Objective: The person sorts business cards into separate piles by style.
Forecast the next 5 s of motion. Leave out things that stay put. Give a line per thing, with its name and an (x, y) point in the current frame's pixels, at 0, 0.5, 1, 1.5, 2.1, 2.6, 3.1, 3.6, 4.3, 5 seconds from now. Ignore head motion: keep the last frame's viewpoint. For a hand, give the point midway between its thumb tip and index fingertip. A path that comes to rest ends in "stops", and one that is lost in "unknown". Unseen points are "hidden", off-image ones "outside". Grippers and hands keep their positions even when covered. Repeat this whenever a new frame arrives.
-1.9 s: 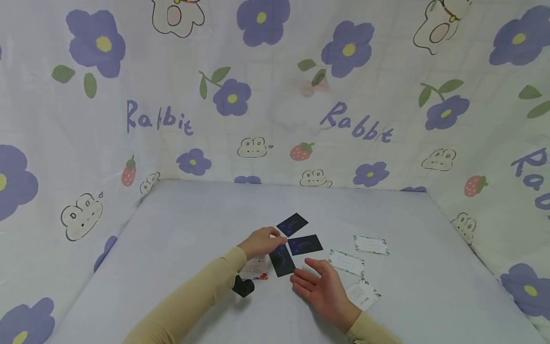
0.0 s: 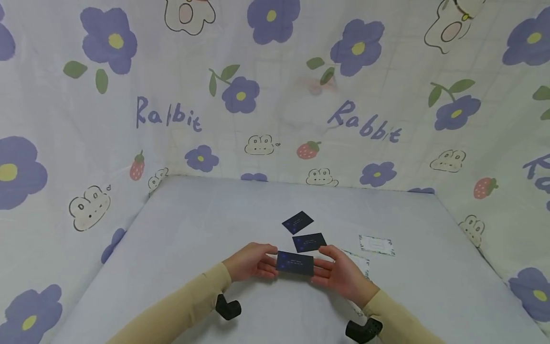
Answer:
left hand: (282, 245) (280, 246) (279, 247) (278, 246) (275, 242) (274, 238) (277, 234) (279, 226) (277, 220) (276, 213)
right hand: (321, 242) (320, 242) (319, 242) (319, 241) (317, 241) (323, 243) (337, 243) (354, 247) (353, 231) (353, 220)

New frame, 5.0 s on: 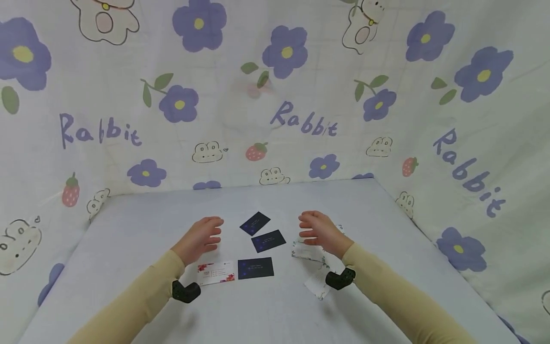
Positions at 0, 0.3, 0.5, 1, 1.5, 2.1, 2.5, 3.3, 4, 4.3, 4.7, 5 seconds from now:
left hand: (230, 216) (231, 213) (231, 212) (244, 216) (246, 220) (250, 224) (250, 224) (249, 224) (247, 223) (248, 220) (244, 222) (240, 227)
right hand: (303, 212) (305, 209) (304, 209) (291, 211) (286, 214) (283, 216) (283, 217) (285, 216) (285, 218) (286, 215) (286, 219) (283, 223)

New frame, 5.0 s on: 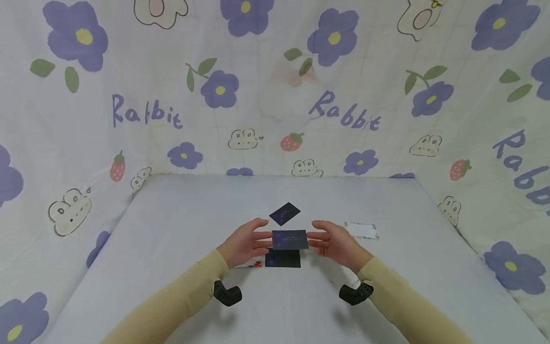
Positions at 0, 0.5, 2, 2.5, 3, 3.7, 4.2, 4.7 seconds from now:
dark navy business card: (290, 240) (285, 251) (282, 258) stops
left hand: (271, 217) (267, 226) (225, 225) (205, 228) (206, 228) (246, 206) (263, 205) (266, 207)
right hand: (314, 218) (310, 228) (336, 228) (355, 231) (352, 228) (318, 201) (301, 191) (290, 192)

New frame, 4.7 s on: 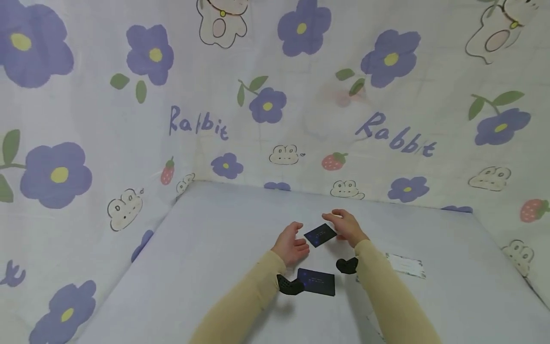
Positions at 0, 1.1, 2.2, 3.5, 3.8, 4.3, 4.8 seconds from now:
dark navy business card: (321, 235) (319, 237) (323, 259) (317, 283) (324, 285) stops
left hand: (301, 223) (302, 221) (302, 232) (301, 253) (298, 250) (283, 243) (277, 244)
right hand: (328, 210) (330, 212) (345, 234) (337, 256) (343, 255) (387, 261) (413, 270)

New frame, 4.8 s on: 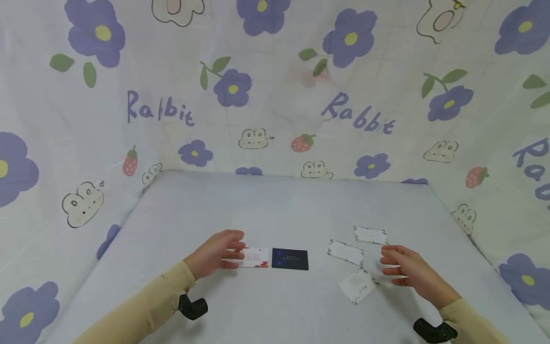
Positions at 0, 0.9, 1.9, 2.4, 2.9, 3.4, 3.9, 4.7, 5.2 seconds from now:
white card with green leaf border: (345, 252) (345, 252) (345, 252) (341, 252) (334, 257) (334, 260) stops
left hand: (250, 229) (310, 222) (334, 224) (326, 225) (319, 231) (317, 234) (317, 235) (313, 237) (266, 234)
right hand: (376, 241) (372, 234) (363, 233) (360, 231) (354, 235) (352, 237) (352, 239) (363, 238) (393, 246)

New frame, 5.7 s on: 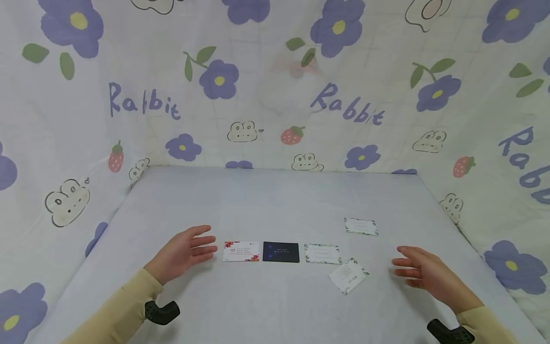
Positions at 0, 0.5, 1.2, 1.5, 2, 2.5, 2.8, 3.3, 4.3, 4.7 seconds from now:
white card with green leaf border: (349, 276) (349, 276) (349, 276) (346, 278) (345, 281) (347, 282) (346, 283) (346, 280) (328, 258) (325, 254)
left hand: (219, 221) (219, 224) (303, 256) (319, 259) (320, 259) (320, 260) (321, 260) (320, 255) (310, 233) (308, 227)
right hand: (393, 240) (389, 240) (362, 236) (357, 240) (362, 246) (362, 250) (363, 253) (366, 252) (349, 236) (341, 232)

